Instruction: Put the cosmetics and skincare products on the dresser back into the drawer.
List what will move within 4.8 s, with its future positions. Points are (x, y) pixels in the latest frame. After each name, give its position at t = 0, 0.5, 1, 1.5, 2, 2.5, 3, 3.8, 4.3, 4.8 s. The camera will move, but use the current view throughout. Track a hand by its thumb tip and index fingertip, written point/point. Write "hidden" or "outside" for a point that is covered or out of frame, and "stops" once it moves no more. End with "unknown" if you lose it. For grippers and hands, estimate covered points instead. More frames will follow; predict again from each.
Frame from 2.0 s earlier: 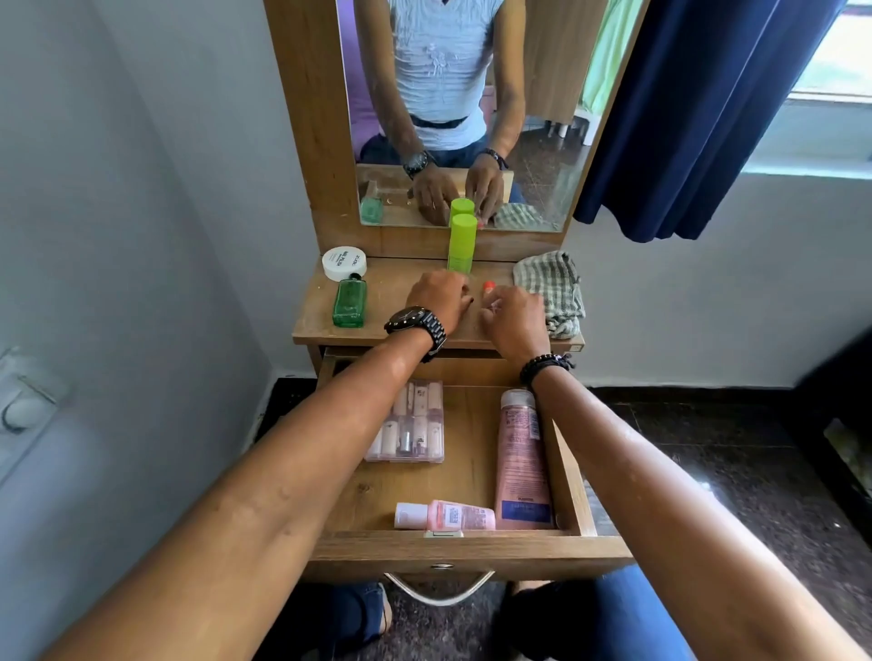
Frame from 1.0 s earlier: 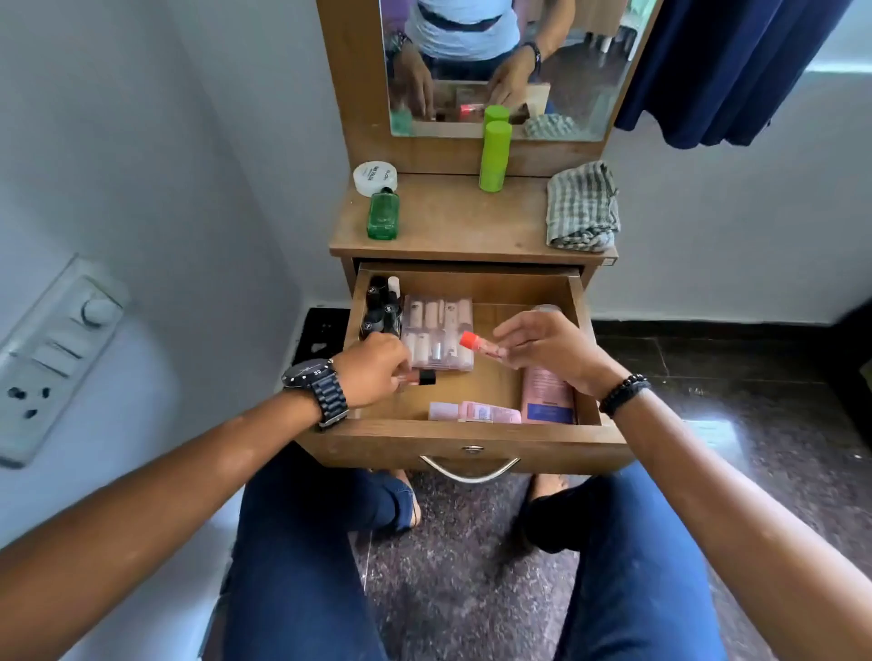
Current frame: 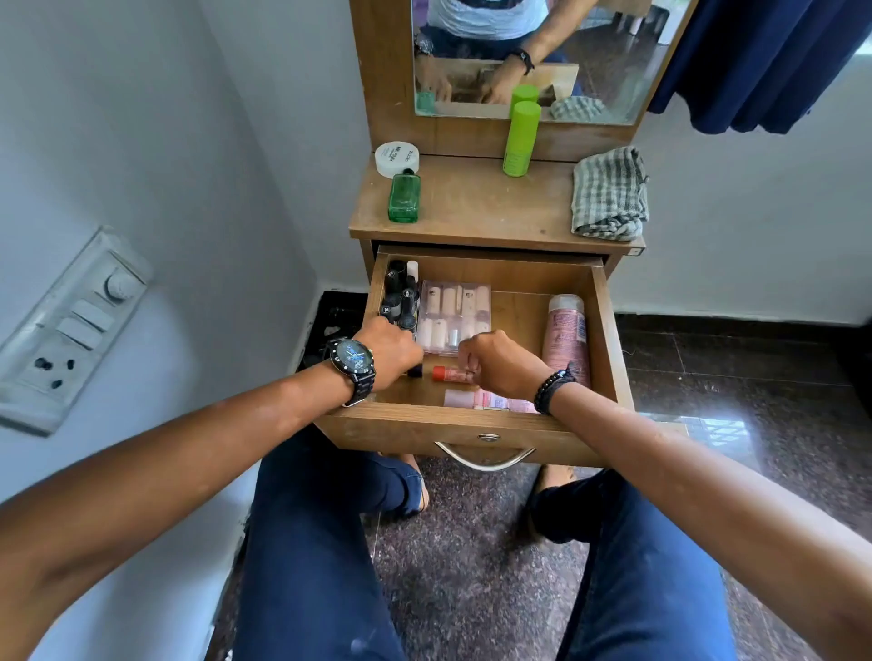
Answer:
dark green bottle with black cap: (403, 196) (403, 196) (403, 196) (403, 196) (407, 197) (445, 208) (511, 323) (506, 312) stops
left hand: (394, 349)/(401, 356) (394, 340)/(395, 350) (412, 351)/(402, 349) (399, 231)/(394, 231) (387, 191)/(393, 185) (429, 207)/(433, 200) (501, 341)/(498, 316) (492, 333)/(498, 312) (506, 213)/(516, 187) (513, 162)/(515, 143)
right hand: (477, 371)/(465, 370) (466, 350)/(451, 349) (484, 336)/(470, 338) (444, 241)/(439, 242) (415, 207)/(411, 197) (446, 217)/(456, 207) (511, 335)/(527, 313) (512, 321)/(510, 312) (530, 209)/(527, 198) (520, 171)/(528, 139)

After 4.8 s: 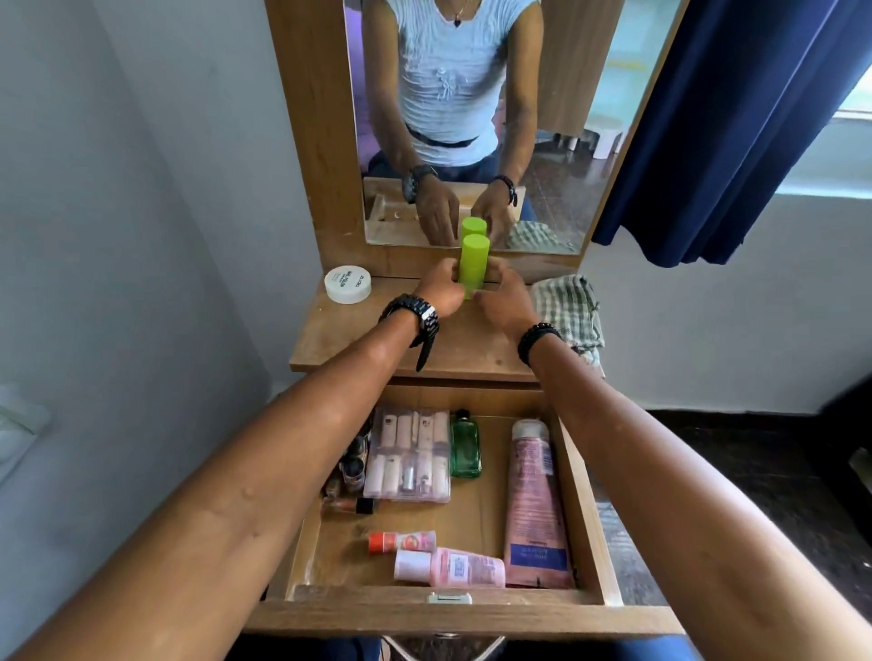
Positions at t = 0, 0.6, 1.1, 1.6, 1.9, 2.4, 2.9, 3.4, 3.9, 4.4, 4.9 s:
pink lip balm with orange cap: (402, 541) (402, 541) (402, 541) (402, 541) (402, 541) (402, 541) (402, 541) (428, 549) (466, 539) (475, 539) (436, 544)
lime green cylindrical container: (473, 264) (488, 340) (458, 458) (375, 531) (345, 545) (352, 540) (368, 527) (396, 530) (421, 520) (433, 525) (410, 525)
left hand: (465, 291)/(467, 270) (478, 344)/(475, 325) (454, 464)/(444, 429) (353, 525)/(352, 487) (322, 539)/(331, 469) (351, 536)/(337, 509) (362, 526)/(334, 511) (382, 534)/(365, 509) (414, 526)/(392, 502) (421, 534)/(409, 501) (377, 509)/(389, 491)
right hand: (473, 297)/(480, 265) (481, 360)/(484, 336) (458, 478)/(456, 441) (380, 549)/(377, 501) (349, 554)/(347, 508) (355, 551)/(354, 511) (424, 535)/(417, 524) (454, 535)/(447, 515) (484, 525)/(491, 504) (501, 517)/(497, 516) (466, 538)/(465, 525)

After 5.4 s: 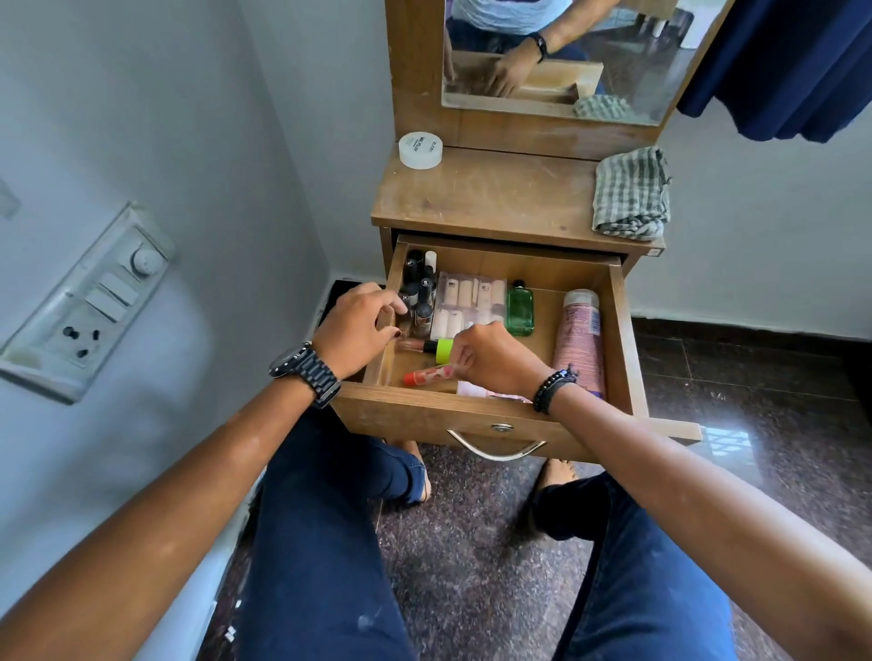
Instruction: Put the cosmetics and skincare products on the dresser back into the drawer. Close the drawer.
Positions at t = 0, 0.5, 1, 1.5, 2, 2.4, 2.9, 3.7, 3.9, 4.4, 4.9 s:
pink lip balm with orange cap: (429, 375) (412, 383) (412, 390) (412, 390) (412, 390) (412, 390) (412, 390) hidden hidden hidden hidden
round white cream jar: (420, 150) (420, 150) (420, 150) (420, 150) (420, 142) (436, 162) (503, 216) (523, 357) (524, 357) (529, 324) (529, 324)
wooden drawer with metal handle: (503, 345) (503, 345) (503, 345) (503, 345) (503, 345) (503, 345) (503, 345) (503, 345) (503, 345) (508, 316) (508, 275)
left hand: (398, 328)/(404, 310) (395, 335)/(400, 311) (415, 305)/(423, 284) (425, 192)/(430, 177) (422, 169)/(415, 148) (416, 169)/(419, 154) (478, 208)/(480, 193) (455, 345)/(462, 323) (453, 346)/(459, 319) (489, 318)/(475, 282) (502, 293)/(490, 220)
right hand: (453, 368)/(461, 371) (440, 372)/(435, 376) (458, 320)/(450, 319) (451, 206)/(445, 203) (432, 184)/(428, 146) (434, 181)/(440, 172) (489, 236)/(511, 201) (520, 375)/(527, 339) (529, 375)/(530, 347) (528, 381)/(541, 315) (531, 297)/(554, 226)

